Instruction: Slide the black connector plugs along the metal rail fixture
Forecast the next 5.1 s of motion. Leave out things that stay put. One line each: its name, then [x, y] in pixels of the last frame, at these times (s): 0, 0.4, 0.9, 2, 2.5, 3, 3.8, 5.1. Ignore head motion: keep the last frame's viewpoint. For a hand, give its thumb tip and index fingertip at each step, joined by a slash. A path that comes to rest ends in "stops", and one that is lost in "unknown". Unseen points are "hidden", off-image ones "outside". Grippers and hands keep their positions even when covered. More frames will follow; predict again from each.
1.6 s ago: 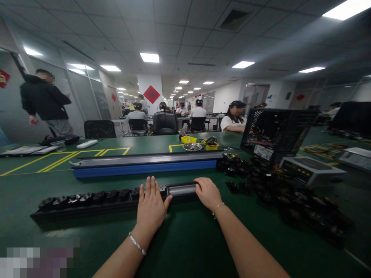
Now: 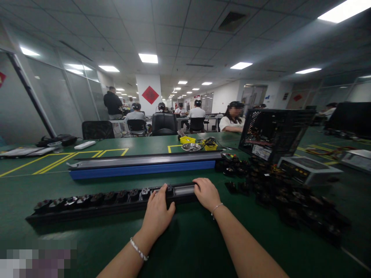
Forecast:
black connector plug: [169, 189] [170, 189] [171, 190] [177, 188] [178, 187] [179, 188] [183, 187] [194, 186]
left hand: [170, 201]/[167, 185] [169, 202]/[167, 185] [169, 203]/[168, 185] [170, 203]/[174, 192] [170, 204]/[174, 193] [171, 206]/[172, 191] stops
right hand: [197, 185]/[192, 182] [196, 186]/[190, 179] [182, 201]/[174, 194] [176, 192]/[178, 183] [175, 190]/[177, 184] [177, 190]/[178, 186] [181, 190]/[182, 184] [192, 187]/[193, 186]

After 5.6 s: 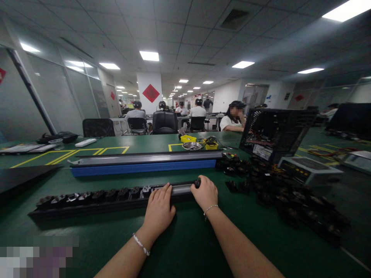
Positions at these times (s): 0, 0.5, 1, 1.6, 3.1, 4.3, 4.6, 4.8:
black connector plug: [198, 183] [200, 182] [202, 182] [206, 181] [224, 180] [228, 178] stops
left hand: [170, 204]/[173, 187] [170, 204]/[172, 187] [170, 204]/[172, 187] [170, 204]/[172, 187] [169, 204]/[172, 189] [148, 191]/[144, 187] [151, 190]/[147, 187] [153, 190]/[149, 187]
right hand: [195, 185]/[198, 178] [199, 185]/[199, 177] [202, 184]/[201, 177] [204, 183]/[204, 176] [222, 184]/[221, 177] [203, 184]/[200, 179] [203, 183]/[200, 179] [201, 186]/[200, 178]

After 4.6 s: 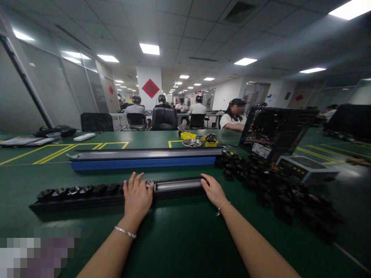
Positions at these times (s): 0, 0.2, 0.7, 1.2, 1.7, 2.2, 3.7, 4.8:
black connector plug: [150, 185] [152, 184] [155, 184] [156, 184] [160, 184] [163, 183] [168, 184] [173, 183]
left hand: [152, 185]/[148, 182] [154, 185]/[150, 182] [157, 187]/[154, 180] [158, 186]/[153, 181] [163, 188]/[159, 183] [165, 190]/[161, 183] [168, 192]/[166, 184] [169, 193]/[169, 184]
right hand: [204, 179]/[201, 175] [201, 182]/[201, 175] [200, 189]/[202, 173] stops

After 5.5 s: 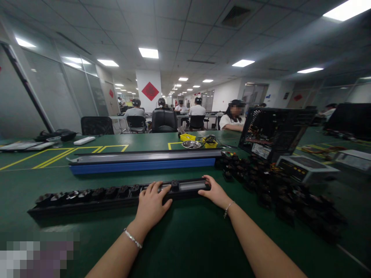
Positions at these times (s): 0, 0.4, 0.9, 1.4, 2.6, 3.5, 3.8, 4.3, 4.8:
black connector plug: [175, 185] [176, 185] [178, 184] [179, 183] [183, 183] [185, 183] [185, 183] [188, 182] [188, 183]
right hand: [199, 192]/[203, 177] [199, 191]/[203, 176] [182, 187]/[184, 178] [177, 186]/[178, 180] [182, 185]/[182, 181] [184, 185]/[185, 182] [185, 185]/[186, 182] stops

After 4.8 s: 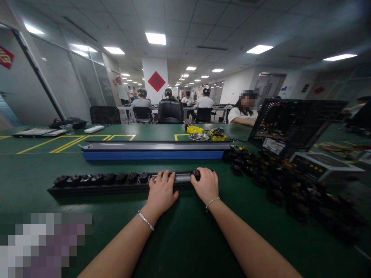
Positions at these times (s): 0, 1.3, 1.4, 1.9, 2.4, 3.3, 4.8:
black connector plug: [197, 174] [204, 173] [204, 173] [208, 172] [211, 171] [214, 172] hidden
right hand: [194, 175]/[196, 172] [202, 175]/[203, 171] [202, 175]/[203, 171] [205, 174]/[206, 172] [208, 174]/[209, 170] [211, 174]/[213, 170] [233, 175]/[235, 173]

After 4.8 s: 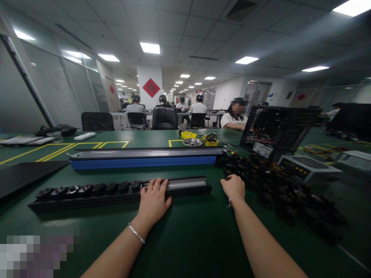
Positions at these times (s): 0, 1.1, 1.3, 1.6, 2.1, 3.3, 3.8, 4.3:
black connector plug: [136, 185] hidden hidden hidden hidden [150, 184] [150, 184] [154, 184]
left hand: [169, 196]/[167, 181] [156, 185]/[151, 178] [156, 185]/[151, 179] [156, 185]/[150, 179] [155, 184]/[151, 179] [155, 184]/[145, 174] [158, 186]/[142, 177] [159, 185]/[149, 174]
right hand: [224, 180]/[227, 178] [197, 181]/[195, 174] stops

